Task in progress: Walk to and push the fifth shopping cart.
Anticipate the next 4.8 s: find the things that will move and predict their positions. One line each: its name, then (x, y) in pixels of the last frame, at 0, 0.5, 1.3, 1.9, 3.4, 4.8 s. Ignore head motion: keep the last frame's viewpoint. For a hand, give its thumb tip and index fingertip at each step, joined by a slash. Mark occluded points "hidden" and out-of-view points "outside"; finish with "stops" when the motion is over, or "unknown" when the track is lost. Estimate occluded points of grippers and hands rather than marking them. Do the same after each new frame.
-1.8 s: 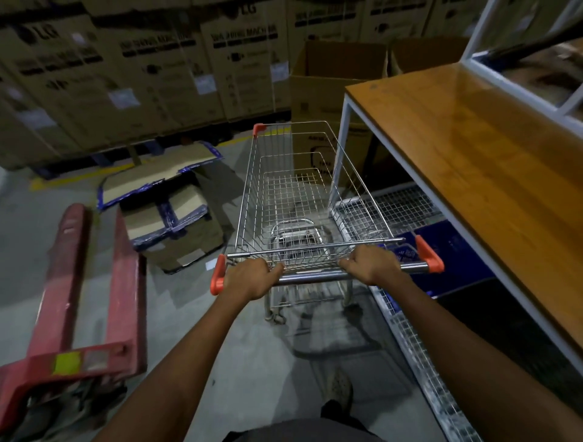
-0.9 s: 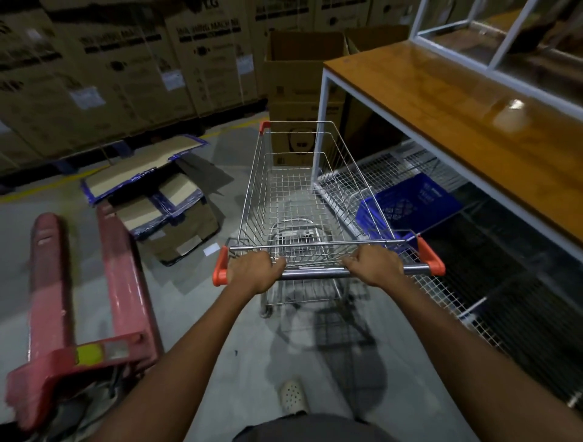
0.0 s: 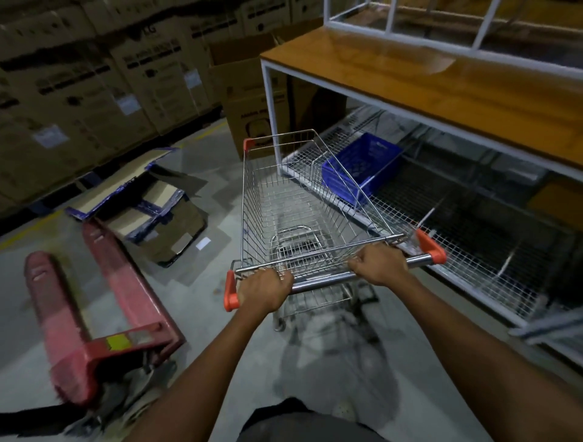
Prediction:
wire shopping cart with one orange front corner: (299, 214) (304, 279) outside outside hidden hidden
left hand: (288, 271)/(273, 290) (273, 337)/(255, 344) outside outside unknown
right hand: (349, 258)/(365, 270) (352, 351)/(368, 364) outside outside unknown

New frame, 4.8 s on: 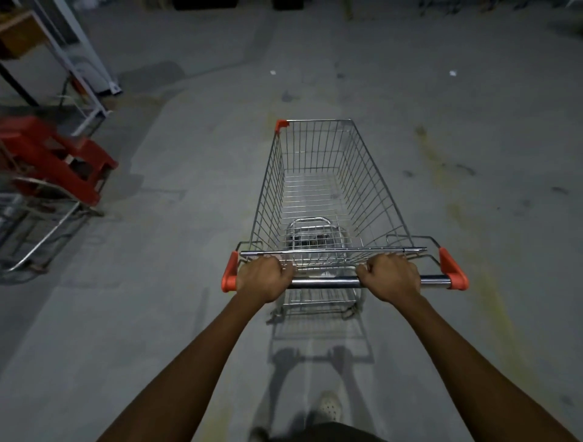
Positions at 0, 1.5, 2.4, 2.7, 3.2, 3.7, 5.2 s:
wire shopping cart with one orange front corner: (319, 205) (407, 73) (417, 24) (417, 11) outside outside outside
left hand: (292, 260)/(275, 278) (380, 102)/(368, 113) (402, 46)/(391, 58) (402, 32)/(391, 42) (408, 6)/(397, 20) outside/(397, 4) outside
right hand: (362, 263)/(375, 277) (428, 107)/(435, 119) (437, 48)/(443, 57) (434, 35)/(439, 40) (433, 11)/(437, 19) outside/(434, 3) outside

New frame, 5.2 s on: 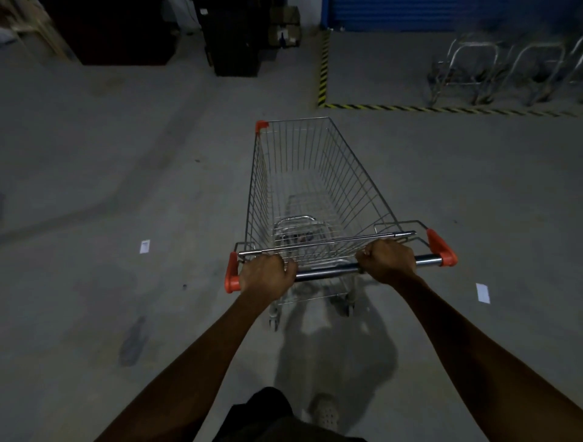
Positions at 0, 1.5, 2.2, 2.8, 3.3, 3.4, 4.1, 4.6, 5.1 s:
wire shopping cart with one orange front corner: (305, 200) (341, 44) (385, 14) outside outside outside outside outside outside
left hand: (291, 258)/(277, 273) (321, 70)/(311, 82) (366, 33)/(357, 43) (398, 14)/(391, 20) outside/(410, 14) outside/(412, 8) outside outside outside
right hand: (357, 250)/(371, 264) (357, 70)/(364, 79) (395, 38)/(400, 47) (428, 19)/(432, 27) (444, 5)/(453, 6) (445, 3)/(450, 9) outside outside outside

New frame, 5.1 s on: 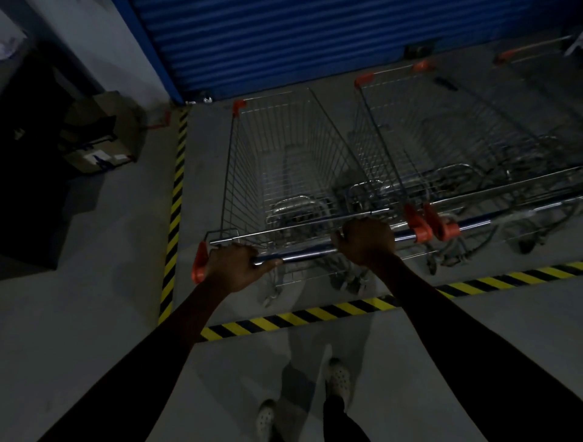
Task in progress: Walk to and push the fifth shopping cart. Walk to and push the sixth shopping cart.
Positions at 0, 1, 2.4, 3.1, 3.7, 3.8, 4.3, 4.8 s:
wire shopping cart with one orange front corner: (291, 182) (281, 211) hidden hidden hidden hidden hidden hidden
left hand: (277, 261)/(249, 269) (233, 312)/(215, 292) unknown
right hand: (333, 229)/(350, 236) (261, 282)/(262, 276) unknown

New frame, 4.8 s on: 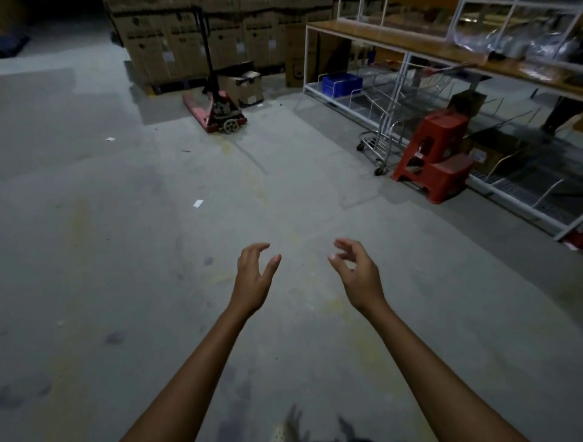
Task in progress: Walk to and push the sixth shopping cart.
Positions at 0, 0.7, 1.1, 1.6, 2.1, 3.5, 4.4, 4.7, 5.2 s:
wire shopping cart with white-taped handle: (396, 114) (396, 114) (396, 114) (396, 114) (396, 114) (400, 113) (378, 102) (367, 98) (350, 91)
left hand: (277, 255)/(271, 245) (326, 119)/(321, 123) (344, 57)/(341, 51) (344, 75)/(342, 77) (375, 68)/(374, 70) (448, 57)/(443, 65) (417, 66)/(415, 65) (402, 62)/(398, 63) (382, 56)/(372, 61)
right hand: (330, 254)/(336, 241) (349, 121)/(352, 119) (356, 130)/(360, 129) (357, 57)/(361, 54) (383, 61)/(387, 57) (457, 74)/(451, 72) (428, 66)/(428, 67) (412, 63)/(413, 65) (389, 58)/(391, 59)

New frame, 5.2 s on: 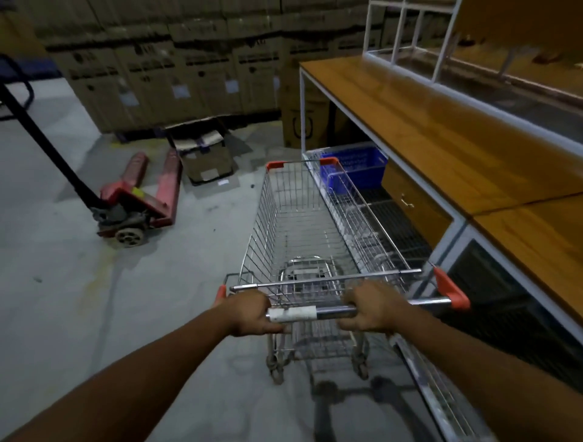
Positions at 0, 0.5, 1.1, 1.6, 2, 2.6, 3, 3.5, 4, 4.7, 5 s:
wire shopping cart with white-taped handle: (314, 246) (282, 224) (222, 206) (161, 205) (113, 214) (47, 222) (4, 227) outside outside outside outside
left hand: (295, 327)/(260, 322) (251, 266)/(223, 274) (197, 226)/(176, 242) (146, 211)/(128, 237) (103, 211)/(83, 234) (57, 202)/(39, 226) (25, 196)/(9, 221) outside outside outside outside
right hand: (339, 321)/(356, 311) (305, 261)/(326, 251) (245, 223)/(262, 213) (181, 194)/(208, 193) (142, 185)/(156, 190) (89, 172)/(108, 174) (55, 173)/(71, 173) outside/(5, 175) outside outside outside

